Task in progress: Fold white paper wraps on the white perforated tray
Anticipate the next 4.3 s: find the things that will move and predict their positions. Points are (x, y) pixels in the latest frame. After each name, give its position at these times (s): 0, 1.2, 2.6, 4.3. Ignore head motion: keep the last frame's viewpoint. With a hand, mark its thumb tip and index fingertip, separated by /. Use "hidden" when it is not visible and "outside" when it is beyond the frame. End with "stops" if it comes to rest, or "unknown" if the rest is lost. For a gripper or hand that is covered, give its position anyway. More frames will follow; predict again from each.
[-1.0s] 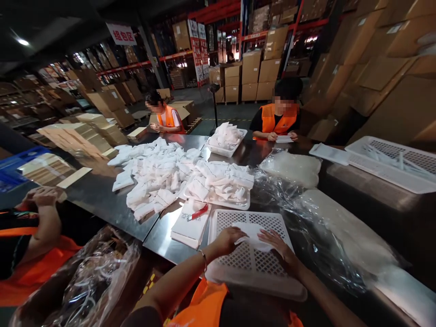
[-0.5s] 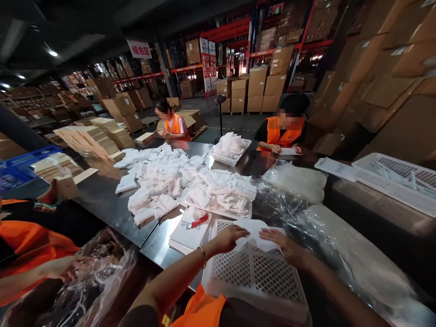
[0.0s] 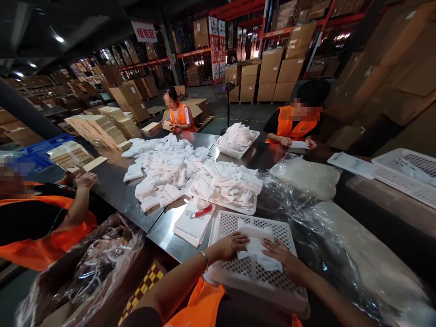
white paper wrap: (258, 245) (257, 237) (210, 198) hidden
left hand: (239, 255)/(249, 253) (240, 231)/(240, 222) (204, 202)/(209, 205) (192, 219)/(194, 221)
right hand: (275, 258)/(260, 253) (270, 240)/(272, 234) (261, 248)/(262, 234) (310, 271)/(308, 265)

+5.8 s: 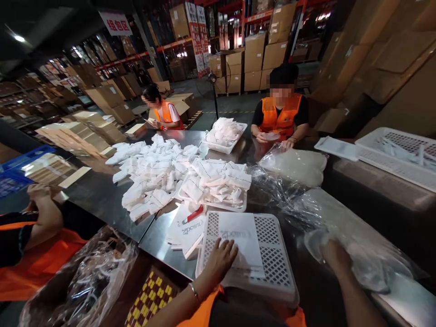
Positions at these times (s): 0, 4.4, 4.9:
white paper wrap: (240, 242) (244, 245) (247, 247)
left hand: (228, 256)/(236, 248) (223, 246)/(227, 242) (240, 244)/(245, 239)

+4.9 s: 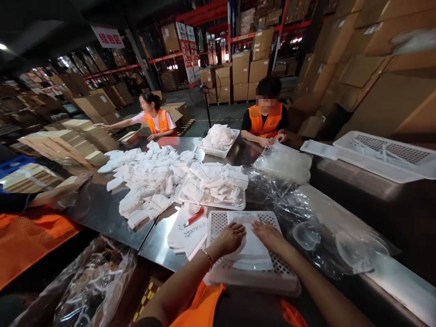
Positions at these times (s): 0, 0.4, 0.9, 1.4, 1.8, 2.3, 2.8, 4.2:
white paper wrap: (249, 243) (248, 240) (247, 237) (248, 240) (248, 233) (248, 233) (247, 227) (248, 228)
left hand: (243, 239)/(247, 234) (233, 252)/(243, 247) (234, 247)/(239, 235) (236, 254)/(243, 251) (233, 246)/(240, 242) (239, 245)/(245, 237) (234, 234)/(237, 238) (228, 226)/(231, 232)
right hand: (258, 232)/(250, 231) (268, 247)/(253, 244) (263, 245)/(256, 239) (267, 252)/(256, 250) (268, 241)/(261, 240) (264, 238)/(257, 235) (266, 232)/(266, 240) (263, 228)/(266, 238)

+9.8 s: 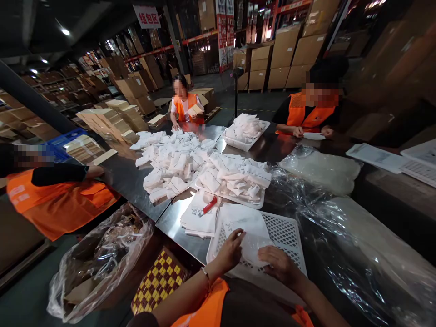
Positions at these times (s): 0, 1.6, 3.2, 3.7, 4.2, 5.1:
left hand: (236, 249)/(246, 232) (244, 248)/(235, 247) (240, 250)/(234, 249) (251, 232)/(251, 236) (242, 234)/(253, 236) (241, 249)/(241, 245)
right hand: (267, 262)/(258, 260) (243, 250)/(241, 250) unknown

